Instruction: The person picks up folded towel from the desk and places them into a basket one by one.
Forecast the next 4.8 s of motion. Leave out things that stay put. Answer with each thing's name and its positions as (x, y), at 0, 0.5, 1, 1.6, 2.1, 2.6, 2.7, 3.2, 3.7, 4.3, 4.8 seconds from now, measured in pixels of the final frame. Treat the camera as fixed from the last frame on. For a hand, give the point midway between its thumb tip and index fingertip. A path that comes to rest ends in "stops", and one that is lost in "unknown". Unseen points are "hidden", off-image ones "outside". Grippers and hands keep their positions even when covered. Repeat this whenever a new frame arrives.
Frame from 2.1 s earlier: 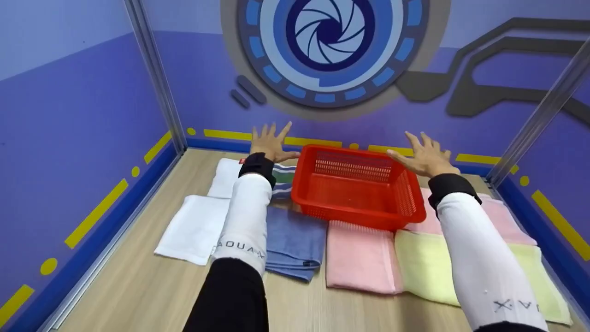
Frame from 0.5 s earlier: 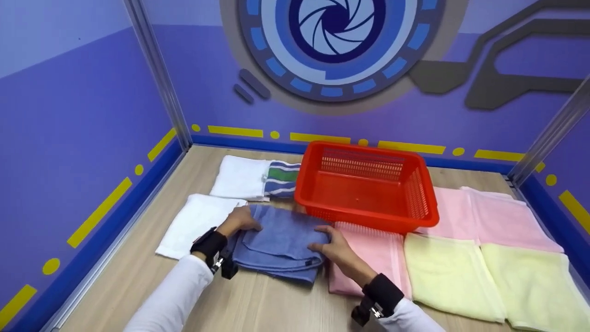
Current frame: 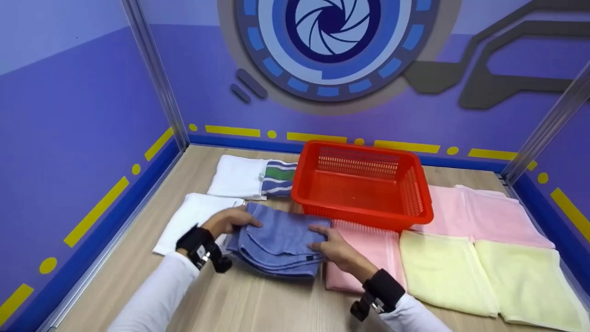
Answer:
blue folded towel: (279, 241) (301, 190) (339, 161) (346, 172) (335, 179) stops
pink folded towel: (367, 254) (367, 254) (367, 254) (367, 254) (367, 254) (367, 254) (367, 254) (352, 257) (349, 257) (354, 259) (382, 185)
left hand: (260, 221) (285, 161) (312, 137) (327, 166) (327, 163) (324, 256) (327, 257) (307, 251) (326, 253) (340, 252) (359, 183)
right hand: (311, 240) (345, 198) (369, 165) (369, 180) (393, 176) (371, 260) (364, 265) (376, 265) (374, 257) (370, 255) (403, 185)

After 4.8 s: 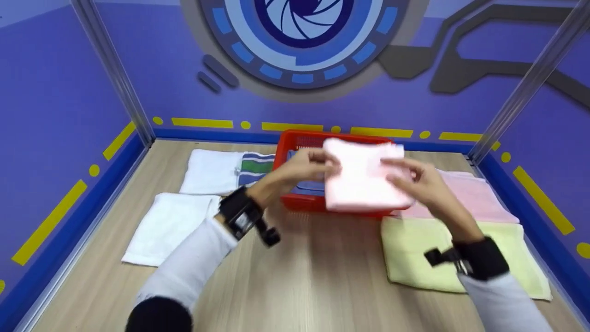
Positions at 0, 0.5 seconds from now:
pink folded towel: (365, 175) (362, 162)
left hand: (343, 175) (344, 157)
right hand: (386, 174) (378, 160)

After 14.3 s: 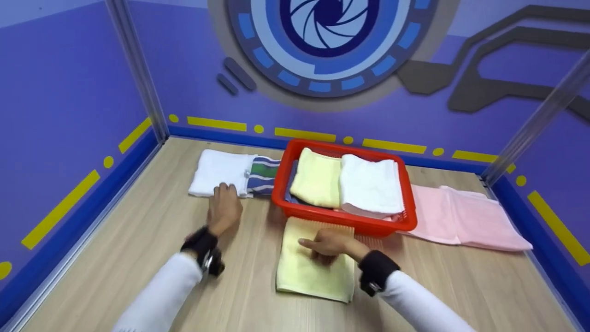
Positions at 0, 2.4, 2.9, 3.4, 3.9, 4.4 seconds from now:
pink folded towel: (433, 214) (433, 214) (426, 228) (420, 239) (426, 282) (425, 289)

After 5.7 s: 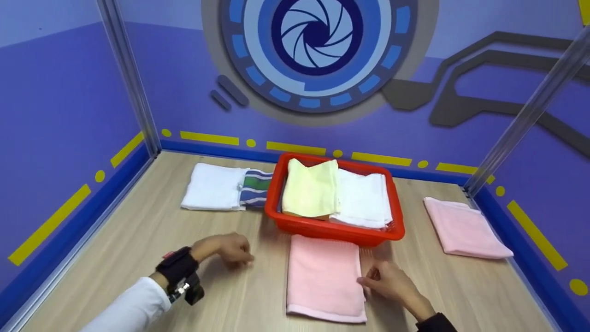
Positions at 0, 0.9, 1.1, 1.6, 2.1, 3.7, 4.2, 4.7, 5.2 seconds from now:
pink folded towel: (325, 278) (321, 278) (322, 278) (325, 278) (348, 251) (360, 197) stops
pink folded towel: (466, 229) (466, 229) (466, 229) (466, 229) (466, 229) (466, 229) (464, 225) (453, 253) (440, 288)
left hand: (259, 265) (300, 279) (299, 283) (300, 278) (328, 250) (287, 165) (224, 199) stops
right hand: (362, 286) (343, 281) (341, 282) (349, 275) (366, 242) (423, 182) (459, 225) (456, 261) (447, 302)

